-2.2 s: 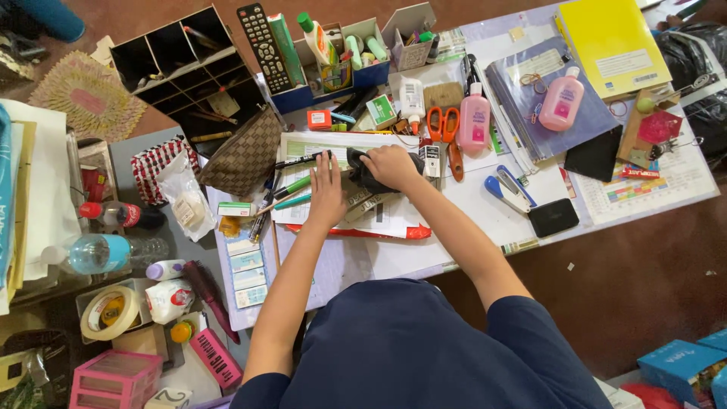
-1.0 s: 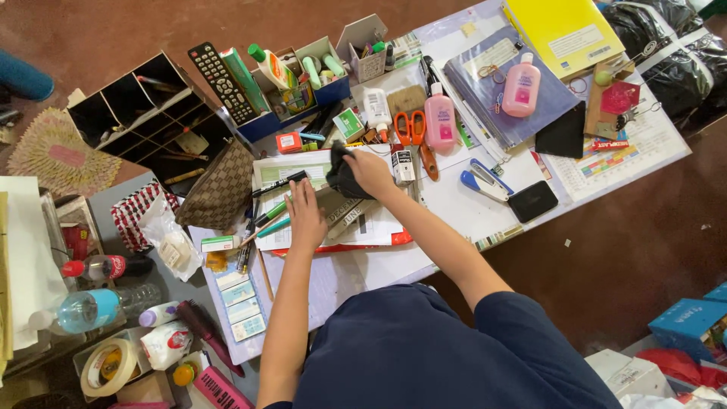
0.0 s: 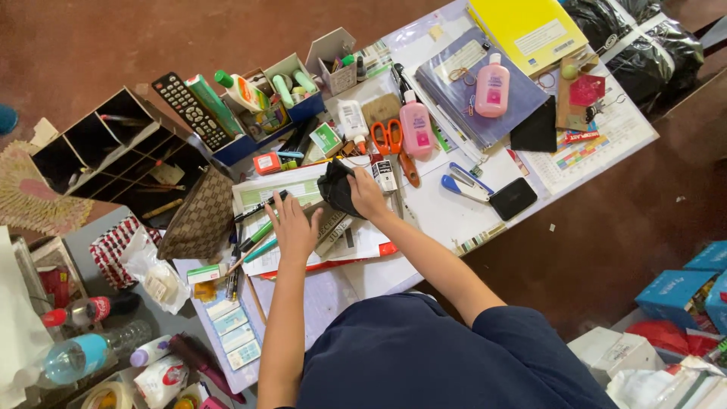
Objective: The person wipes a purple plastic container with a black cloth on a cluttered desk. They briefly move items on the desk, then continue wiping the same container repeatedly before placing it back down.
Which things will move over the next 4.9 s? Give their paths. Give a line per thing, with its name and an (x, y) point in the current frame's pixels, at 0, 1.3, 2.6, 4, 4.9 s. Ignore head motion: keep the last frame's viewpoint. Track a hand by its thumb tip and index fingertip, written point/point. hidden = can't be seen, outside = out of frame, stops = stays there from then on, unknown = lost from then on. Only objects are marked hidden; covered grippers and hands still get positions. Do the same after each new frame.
black cloth: (337, 189) (332, 183) (332, 186) (329, 187) (322, 209)
left hand: (323, 209)/(296, 199) (319, 203)/(302, 194) (315, 205)/(300, 196) (316, 203)/(300, 194) (303, 202)/(300, 194)
right hand: (349, 176)/(350, 178) (338, 169)/(344, 173) (342, 177)/(342, 172) (335, 175)/(340, 177) (325, 201)/(321, 187)

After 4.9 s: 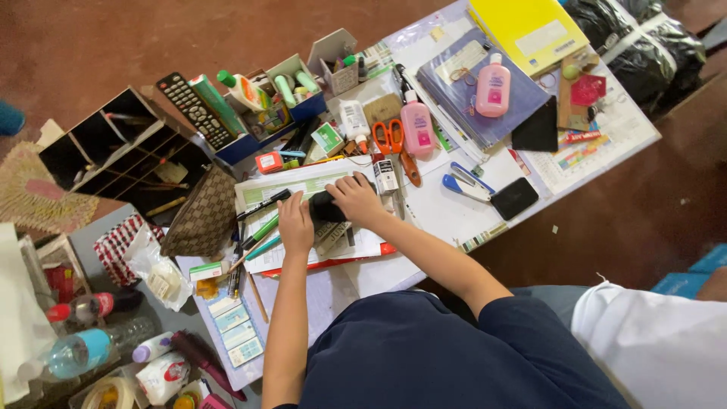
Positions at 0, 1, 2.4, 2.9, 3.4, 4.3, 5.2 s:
black cloth: (326, 207) (294, 208) outside outside outside outside outside
left hand: (307, 200)/(304, 191) (277, 258)/(250, 245) outside outside outside outside outside
right hand: (329, 198)/(325, 184) (287, 207)/(285, 200) outside outside outside outside outside

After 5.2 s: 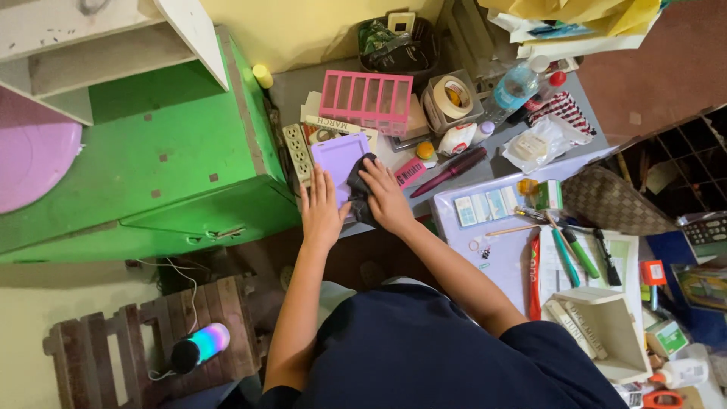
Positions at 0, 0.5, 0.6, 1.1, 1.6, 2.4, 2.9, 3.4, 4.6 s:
black cloth: (362, 186) (361, 180) (355, 174) (348, 148) (361, 187) (348, 138) (380, 186) (360, 189) (327, 177)
left hand: (350, 203)/(329, 171) (344, 197)/(323, 175) (348, 199)/(323, 173) (366, 222)/(321, 174) (351, 217)/(324, 178) (364, 218)/(326, 176) (357, 215)/(319, 173) (349, 215)/(319, 171) (354, 209)/(299, 181)
right hand: (372, 197)/(358, 172) (347, 195)/(330, 177) (334, 183)/(319, 163) (317, 153)/(315, 125) (349, 202)/(340, 180) (348, 120)/(346, 115) (368, 170)/(368, 152) (368, 177)/(369, 152) (332, 166)/(321, 146)

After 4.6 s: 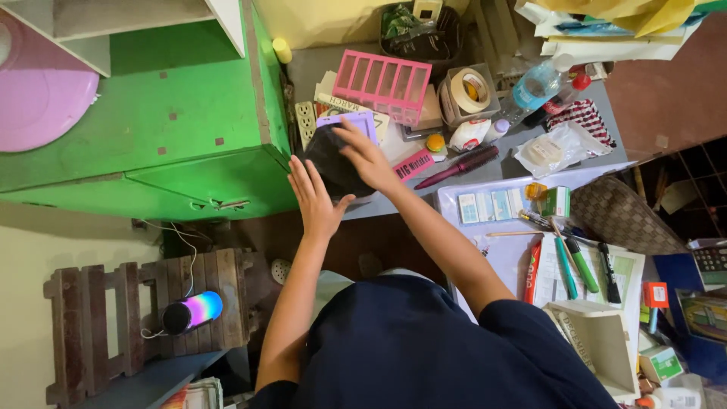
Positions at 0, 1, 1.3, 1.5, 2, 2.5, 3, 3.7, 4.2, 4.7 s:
black cloth: (336, 160) (339, 131) (340, 161) (342, 177) (349, 157) (339, 132) (322, 184) (348, 162) (351, 148) (351, 164)
left hand: (359, 196)/(308, 161) (336, 135)/(315, 116) (337, 168)/(320, 148) (340, 187)/(322, 170) (353, 166)/(343, 144) (332, 126)/(319, 105) (332, 178)/(329, 167) (370, 178)/(353, 151) (339, 142)/(325, 118) (329, 164)/(318, 146)
right hand: (343, 150)/(333, 129) (372, 168)/(367, 140) (366, 166)/(361, 140) (363, 169)/(358, 144) (367, 180)/(362, 168) (370, 182)/(357, 163) (367, 179)/(353, 160) (379, 188)/(381, 147) (373, 160)/(363, 134) (337, 179)/(334, 147)

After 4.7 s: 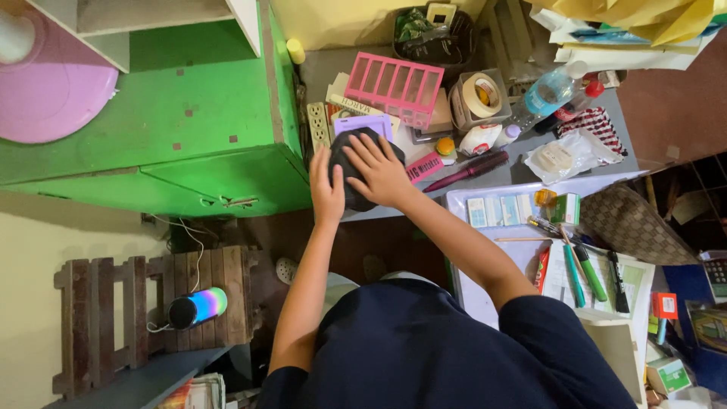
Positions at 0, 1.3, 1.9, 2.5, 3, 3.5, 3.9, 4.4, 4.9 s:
black cloth: (359, 166) (357, 125) (376, 163) (365, 133) (394, 139) (400, 163) (363, 167) (364, 133) (371, 161)
purple plastic drawer container: (363, 156) (356, 159) (362, 155) (365, 158) (360, 152) (357, 153) (351, 154) (350, 164) (354, 158)
left hand: (337, 165)/(327, 147) (369, 169)/(339, 142) (376, 178)/(347, 147) (381, 176)/(357, 147) (384, 200)/(359, 147) (372, 202)/(357, 147) (338, 172)/(323, 148) (356, 180)/(330, 153) (352, 179)/(327, 153)
right hand: (345, 180)/(343, 149) (335, 135)/(327, 111) (375, 181)/(369, 157) (367, 113)/(363, 106) (384, 129)/(387, 137) (394, 168)/(396, 160) (358, 182)/(353, 161) (331, 144)/(324, 118) (384, 168)/(381, 142)

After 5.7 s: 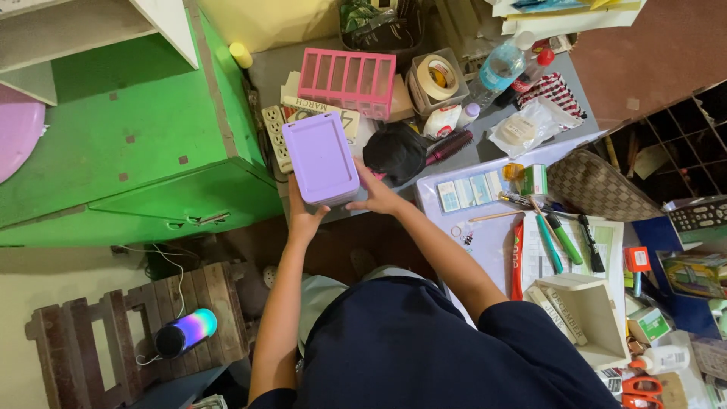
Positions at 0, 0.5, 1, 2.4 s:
purple plastic drawer container: (321, 159) (324, 160) (324, 162) (76, 109)
left hand: (332, 205)/(291, 171) (338, 199)/(314, 181) (337, 196)/(313, 180) (112, 181)/(74, 159)
right hand: (345, 210)/(347, 155) (342, 200)/(345, 164) (340, 206)/(346, 175) (135, 179)/(138, 123)

